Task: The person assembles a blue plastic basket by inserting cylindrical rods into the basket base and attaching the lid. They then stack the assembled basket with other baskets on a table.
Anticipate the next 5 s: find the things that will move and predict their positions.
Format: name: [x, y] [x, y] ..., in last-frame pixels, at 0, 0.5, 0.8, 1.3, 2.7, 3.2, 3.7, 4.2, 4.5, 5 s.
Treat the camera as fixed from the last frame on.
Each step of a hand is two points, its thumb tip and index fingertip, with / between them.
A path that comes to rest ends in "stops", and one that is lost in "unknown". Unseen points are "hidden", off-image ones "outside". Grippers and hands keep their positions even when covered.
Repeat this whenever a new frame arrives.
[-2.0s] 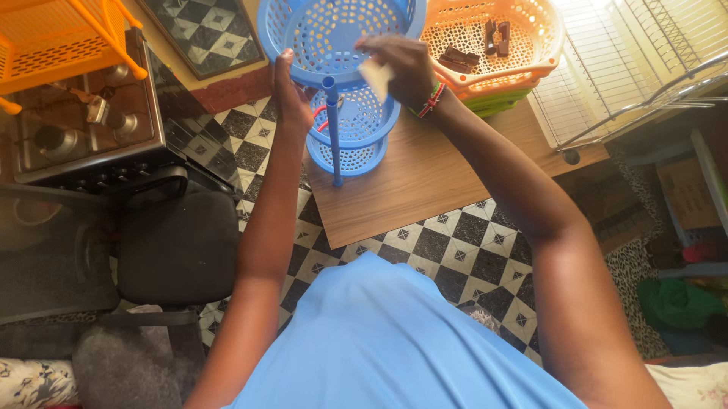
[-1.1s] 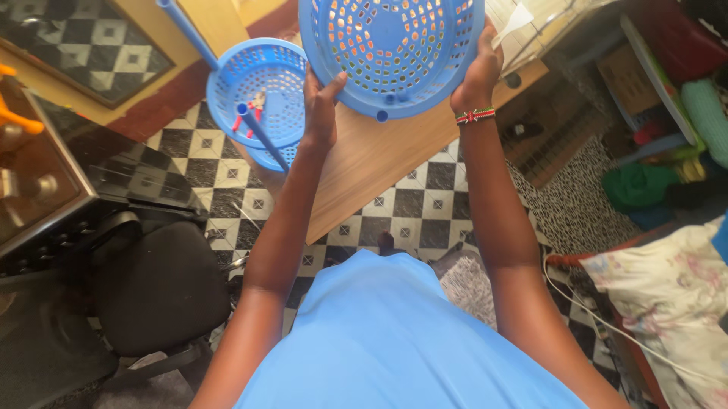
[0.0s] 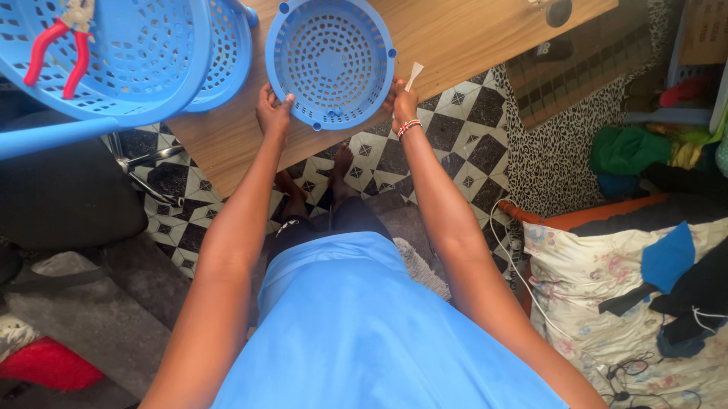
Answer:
round blue perforated basket: [331, 62] [334, 60] [304, 35] stops
cream plastic scraper: [413, 76] [415, 63] [385, 37] stops
red-handled pliers: [66, 43] [66, 43] [66, 43] [66, 43] outside [152, 103] [161, 106] [159, 145] stops
round blue perforated basket: [97, 48] [97, 48] [97, 48] [97, 48] [97, 48] [97, 48] [97, 48] [97, 48] outside outside
blue plastic rod: [57, 136] [57, 136] [57, 136] [57, 136] [57, 136] [57, 136] [57, 136] [57, 136] outside outside
left hand: [292, 97]/[275, 81] [289, 97]/[279, 85] [292, 103]/[279, 88] [201, 102]/[187, 86] outside [151, 102]/[153, 94] [163, 113]/[159, 100] outside [65, 37]/[34, 14] [65, 38]/[33, 11]
right hand: [402, 76]/[390, 72] [404, 82]/[418, 70] [379, 84]/[388, 69] [293, 55]/[287, 39] [116, 89]/[103, 75] [161, 124]/[158, 97] [162, 118]/[160, 94] outside outside outside/[19, 27]

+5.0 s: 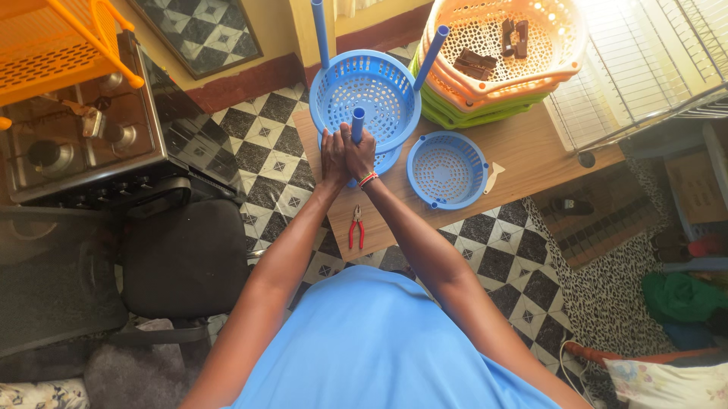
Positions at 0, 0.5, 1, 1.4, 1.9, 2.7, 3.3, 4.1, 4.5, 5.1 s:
round blue perforated basket: [365, 99] [370, 99] [373, 93] [372, 106] [372, 106] [372, 106] [372, 106] [373, 76] [368, 82] [368, 90]
blue plastic rod: [357, 125] [362, 122] [335, 66] [357, 114] [425, 154] [486, 165] stops
blue plastic rod: [430, 58] [430, 58] [430, 58] [430, 58] [430, 58] [430, 58] [430, 58] [465, 48] [461, 74] [463, 144]
left hand: [359, 146]/[349, 129] [362, 150]/[355, 127] [369, 148]/[353, 121] [332, 113]/[338, 92] [426, 150]/[414, 144] [429, 182]/[426, 188] [411, 151]/[420, 168] [344, 120]/[326, 115] [381, 125]/[372, 107] [395, 138]/[393, 128]
right hand: [342, 123]/[346, 137] [342, 125]/[349, 141] [323, 108]/[319, 72] [374, 131]/[363, 121] [440, 174]/[445, 159] [491, 199]/[484, 193] [478, 140]/[462, 161] [428, 70]/[432, 59] [423, 96]/[433, 81] [451, 146]/[447, 135]

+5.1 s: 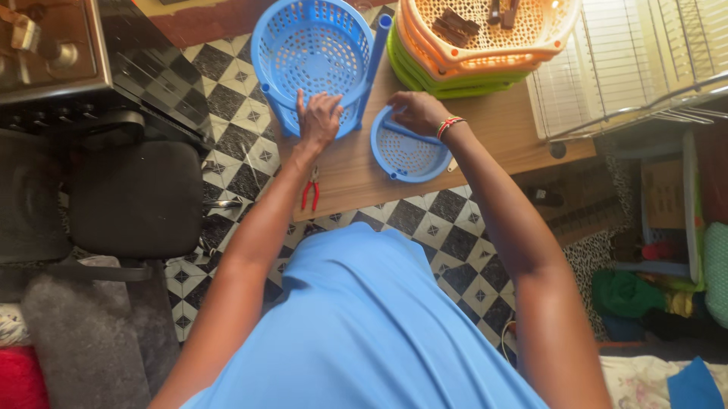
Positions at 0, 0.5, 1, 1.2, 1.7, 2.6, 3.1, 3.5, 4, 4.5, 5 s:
round blue perforated basket: [312, 53] [326, 86] [347, 104] [343, 105] [322, 91] [261, 75] [255, 76] [272, 105] stops
blue plastic rod: [379, 48] [379, 48] [379, 48] [379, 48] [379, 48] [294, 64] [216, 33] [270, 137] [416, 155] [462, 153] [468, 162]
left hand: [341, 109]/[341, 97] [351, 116]/[351, 110] [366, 126]/[367, 120] [364, 127]/[365, 120] [347, 126]/[348, 118] [315, 107]/[317, 96] [315, 111]/[311, 92] [297, 114]/[290, 92] [384, 147]/[373, 142] [386, 156]/[383, 152] [391, 151]/[384, 141]
right hand: [395, 118]/[392, 106] [413, 144]/[408, 129] [422, 143]/[418, 135] [422, 148]/[419, 142] [434, 127]/[427, 121] [302, 66]/[315, 82] [273, 48]/[278, 52] [339, 154]/[333, 130] [441, 157]/[442, 150] [449, 169]/[456, 159] [438, 172]/[442, 157]

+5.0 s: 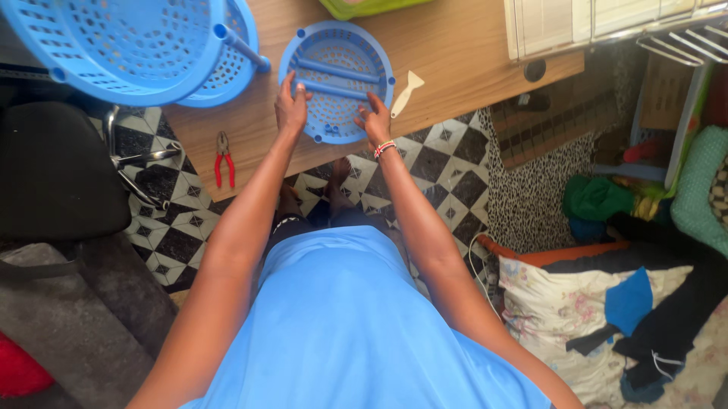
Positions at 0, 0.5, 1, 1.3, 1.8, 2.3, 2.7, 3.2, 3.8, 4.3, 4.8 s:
round blue perforated basket: [119, 34] [119, 34] outside outside outside outside outside outside outside outside outside
blue basket base with legs: [225, 68] [225, 68] [240, 78] [239, 85] [238, 76] stops
blue plastic rod: [333, 91] [205, 76] stops
left hand: [300, 83]/[294, 70] [158, 64]/[155, 74] [114, 41]/[119, 35] outside outside [257, 20]/outside [258, 19]/outside [257, 17]/[246, 3] [256, 13]/outside [269, 28]/[256, 27] [259, 16]/[247, 2]
right hand: [361, 108]/[368, 91] [248, 1]/outside outside [227, 14]/[241, 1] [247, 8]/[265, 12] outside outside outside outside outside outside

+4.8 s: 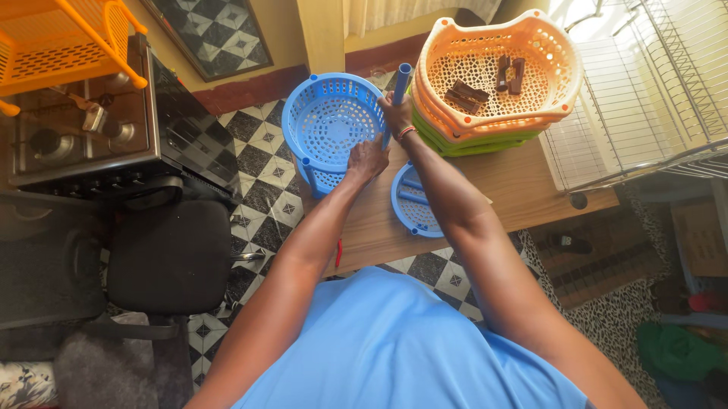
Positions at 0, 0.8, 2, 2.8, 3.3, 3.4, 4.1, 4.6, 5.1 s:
round blue perforated basket: [419, 202] [419, 202] [419, 202] [419, 202] [473, 221] [469, 221] [417, 187] stops
round blue perforated basket: [334, 122] [322, 122] [339, 159] [339, 159] [339, 159] [339, 159] [339, 159] [314, 101] [316, 85]
blue basket base with legs: [326, 182] [326, 182] [326, 182] [326, 182] [326, 182] [326, 182] [326, 182] [326, 182] [296, 132]
blue plastic rod: [400, 86] [386, 87] [417, 162] [436, 204] [422, 193] stops
left hand: [389, 149]/[380, 139] [376, 154]/[366, 152] [399, 154]/[395, 143] [422, 206]/[414, 201] [412, 236]/[402, 226] [412, 235]/[402, 224] [329, 208]/[323, 200] [277, 157]/[277, 152] [295, 137]/[313, 136]
right hand: [378, 97]/[387, 107] [375, 81]/[375, 97] [433, 175]/[441, 166] [482, 230]/[492, 218] [476, 247]/[488, 236] [479, 245]/[488, 234] [401, 188]/[400, 181] [335, 133]/[340, 133] [358, 126]/[350, 122]

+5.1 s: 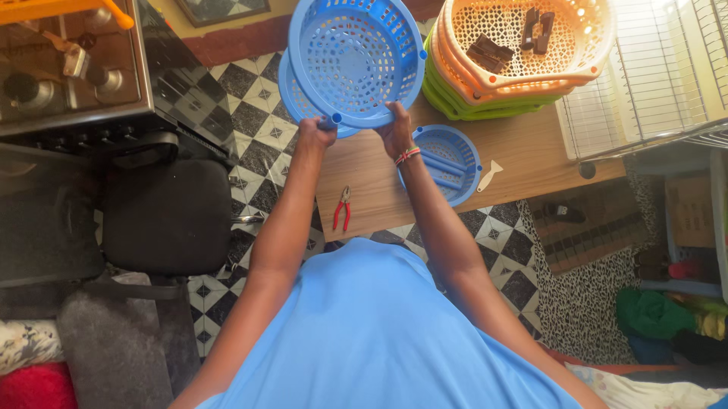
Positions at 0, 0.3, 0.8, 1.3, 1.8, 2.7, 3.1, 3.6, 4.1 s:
round blue perforated basket: [357, 59] [377, 54] [367, 44] [372, 29] [380, 41] [371, 30] [355, 46] [351, 50] [346, 78]
blue basket base with legs: [298, 100] [311, 78] [277, 53] [277, 54] [290, 45] [278, 48] [275, 66] [285, 95] [324, 147]
left hand: [311, 110]/[329, 108] [335, 103]/[348, 93] [314, 100]/[318, 99] [255, 58]/[292, 66] [272, 77]/[284, 70] [309, 57]/[330, 49] [317, 74]/[341, 59] [315, 119]/[323, 129] [258, 92]/[266, 82]
right hand: [388, 101]/[377, 96] [390, 93]/[376, 85] [386, 90]/[377, 79] [415, 57]/[411, 45] [417, 99]/[436, 100] [389, 71]/[383, 57] [379, 96]/[376, 84] [380, 89]/[375, 88] [382, 103]/[378, 101]

